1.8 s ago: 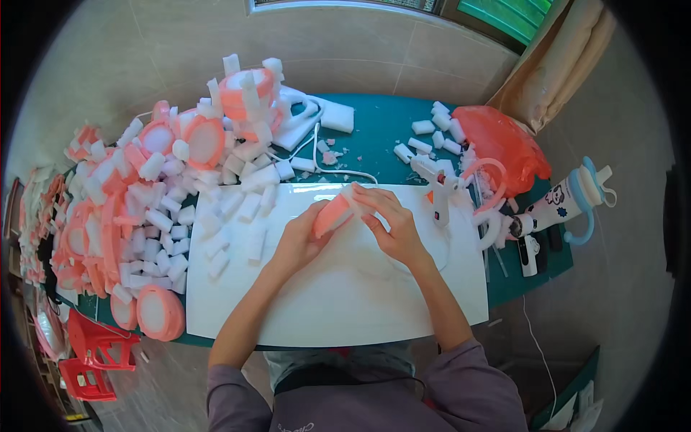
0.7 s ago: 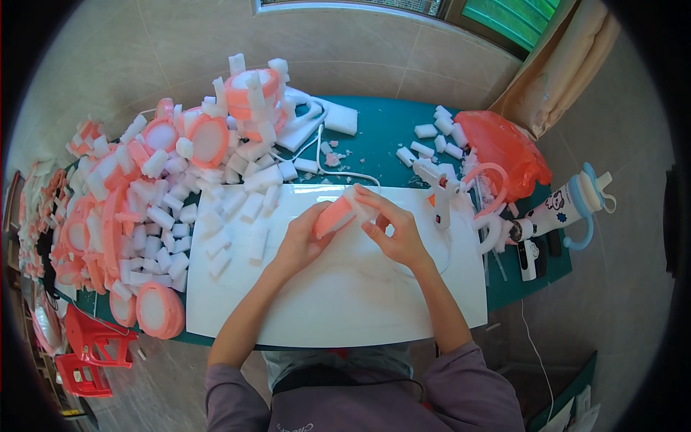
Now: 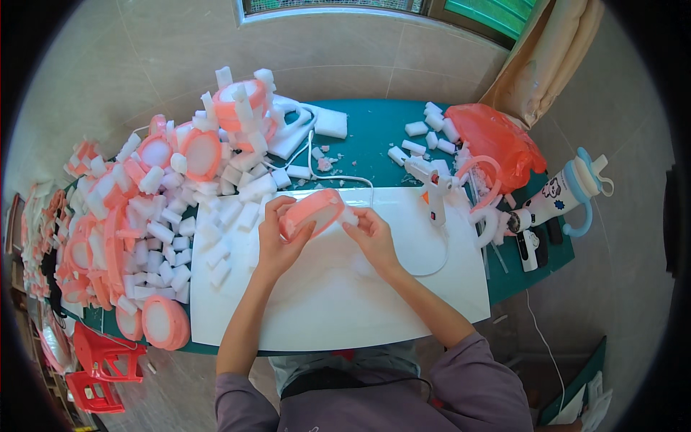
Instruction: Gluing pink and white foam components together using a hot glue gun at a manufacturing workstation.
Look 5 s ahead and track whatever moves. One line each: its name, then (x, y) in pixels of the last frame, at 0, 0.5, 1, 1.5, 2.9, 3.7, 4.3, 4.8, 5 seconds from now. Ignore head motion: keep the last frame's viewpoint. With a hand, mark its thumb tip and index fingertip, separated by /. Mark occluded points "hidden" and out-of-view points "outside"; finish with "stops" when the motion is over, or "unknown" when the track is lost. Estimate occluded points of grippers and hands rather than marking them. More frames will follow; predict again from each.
left hand: (312, 224)/(292, 196) (313, 222)/(302, 193) (312, 224)/(310, 187) (322, 229)/(316, 198) (316, 234)/(311, 204) (308, 232)/(303, 214) (317, 234)/(310, 215) stops
right hand: (344, 226)/(346, 208) (328, 240)/(334, 223) (329, 241)/(341, 232) (332, 250)/(345, 247) (342, 221)/(328, 207) (335, 220)/(325, 209) (347, 222)/(336, 213) stops

